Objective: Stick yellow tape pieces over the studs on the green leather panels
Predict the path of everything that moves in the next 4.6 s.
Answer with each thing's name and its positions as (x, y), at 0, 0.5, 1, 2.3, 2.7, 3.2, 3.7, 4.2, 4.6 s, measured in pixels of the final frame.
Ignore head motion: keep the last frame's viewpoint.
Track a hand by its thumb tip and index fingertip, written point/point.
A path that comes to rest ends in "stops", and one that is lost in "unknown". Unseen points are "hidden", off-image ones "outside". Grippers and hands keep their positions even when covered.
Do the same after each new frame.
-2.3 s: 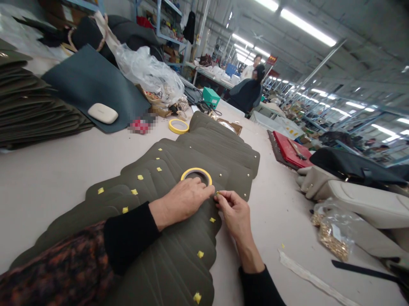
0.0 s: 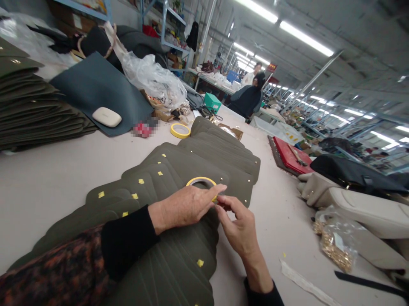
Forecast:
yellow tape roll: (202, 187) (205, 188) (200, 183) (194, 185) (200, 180) (202, 187) (198, 182) (194, 179) (192, 180)
left hand: (211, 205)/(223, 187) (213, 207)/(220, 198) (213, 201)/(211, 205) (206, 201)/(205, 203) (209, 198)/(209, 199) (214, 204)/(223, 191) (212, 198)/(211, 201) (203, 195)/(205, 196) (203, 194)/(204, 196)
right hand: (220, 207)/(216, 200) (223, 208)/(218, 209) (220, 199)/(219, 203) (221, 201)/(218, 201) (217, 210)/(213, 215) (220, 204)/(215, 203) (221, 198)/(218, 201) (215, 202)/(214, 205) (214, 206)/(212, 211)

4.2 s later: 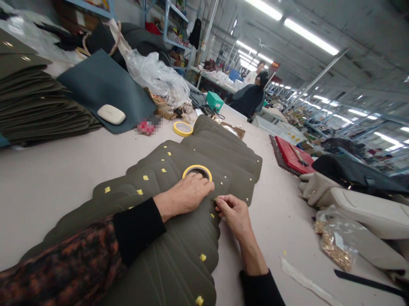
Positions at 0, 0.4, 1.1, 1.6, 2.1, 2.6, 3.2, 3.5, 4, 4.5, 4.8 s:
yellow tape roll: (197, 176) (195, 178) (195, 177) (200, 178) (204, 184) (198, 177) (197, 179) (196, 180) (197, 179) (203, 174) (202, 179)
left hand: (205, 192)/(208, 193) (205, 192)/(206, 193) (205, 194)/(207, 194) (209, 192)/(217, 190) (213, 200)/(223, 187) (212, 192)/(211, 196) (208, 194)/(209, 196) (204, 196)/(207, 198) (206, 196)/(207, 198) (209, 190)/(214, 192) (212, 196)/(226, 182)
right hand: (217, 199)/(216, 202) (216, 203)/(214, 208) (216, 207)/(211, 209) (214, 206)/(212, 216) (223, 200)/(217, 198) (220, 193)/(218, 196) (225, 192)/(225, 195) (220, 192)/(218, 195) (225, 196)/(223, 195) (218, 202)/(215, 209) (225, 197)/(222, 191)

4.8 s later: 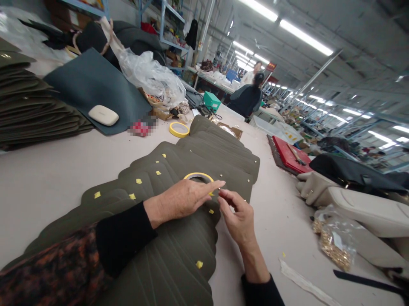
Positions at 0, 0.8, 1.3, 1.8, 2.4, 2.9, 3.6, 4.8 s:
left hand: (209, 199)/(224, 184) (213, 195)/(211, 198) (204, 194)/(207, 195) (195, 201)/(205, 201) (202, 199)/(204, 200) (205, 197)/(211, 197) (208, 204)/(214, 197) (200, 201)/(204, 203)
right hand: (222, 200)/(219, 193) (225, 192)/(224, 195) (227, 191)/(227, 188) (214, 206)/(214, 212) (217, 209)/(214, 210) (211, 206)/(209, 213) (219, 205)/(213, 205) (221, 193)/(223, 189)

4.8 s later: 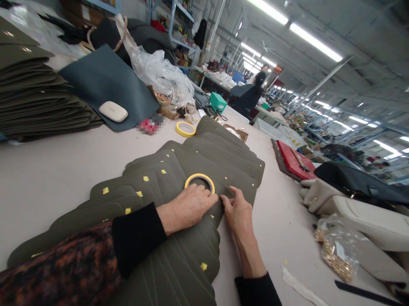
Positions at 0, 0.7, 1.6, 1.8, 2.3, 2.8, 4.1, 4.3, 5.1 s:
left hand: (205, 203)/(209, 205) (211, 195)/(215, 197) (212, 197)/(213, 200) (214, 196)/(213, 200) (204, 197)/(206, 199) (204, 195)/(207, 199) (214, 200)/(217, 198) (212, 196)/(214, 199) (210, 198)/(212, 201)
right hand: (225, 196)/(227, 191) (218, 209)/(215, 215) (223, 200)/(219, 201) (228, 194)/(227, 199) (219, 198)/(216, 202) (221, 201)/(217, 201) (224, 202)/(218, 201) (222, 200)/(218, 200) (231, 192)/(229, 194)

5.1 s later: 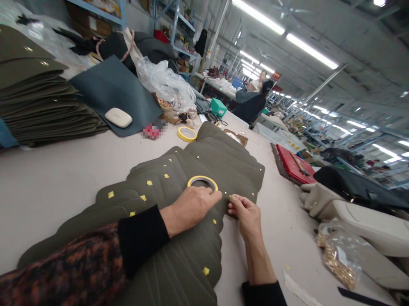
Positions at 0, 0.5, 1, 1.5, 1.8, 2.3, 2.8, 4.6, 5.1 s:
yellow tape roll: (203, 186) (199, 187) (200, 188) (194, 175) (128, 133) (105, 157) stops
stack of green leather panels with yellow tape pieces: (160, 239) (160, 239) (160, 239) (160, 239) (160, 239) (160, 239) (160, 239) (120, 288) outside
left hand: (212, 202)/(214, 205) (208, 204)/(209, 207) (210, 204)/(209, 207) (205, 187)/(209, 188) (146, 145)/(151, 126) (72, 195)/(91, 175) (59, 241)/(62, 248) unknown
right hand: (232, 196)/(231, 199) (226, 192)/(226, 190) (227, 195)/(225, 196) (226, 189)/(226, 187) (208, 179)/(211, 173) (199, 181)/(206, 180) (197, 184)/(205, 183) (126, 268)/(150, 231) outside

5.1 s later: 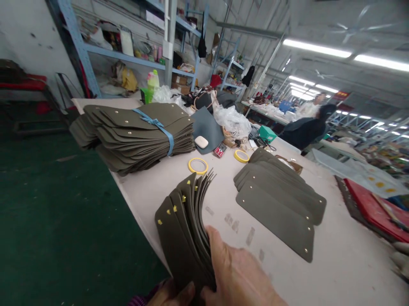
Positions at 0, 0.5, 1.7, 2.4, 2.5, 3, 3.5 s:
stack of green leather panels with yellow tape pieces: (187, 238) (235, 251) (216, 228) (220, 227) (217, 229) (217, 232) (212, 232)
right hand: (216, 290)/(208, 235) (258, 268)/(239, 239) (337, 286)/(306, 245) (329, 279)/(292, 236) (328, 283)/(290, 238) (251, 276)/(274, 240) unknown

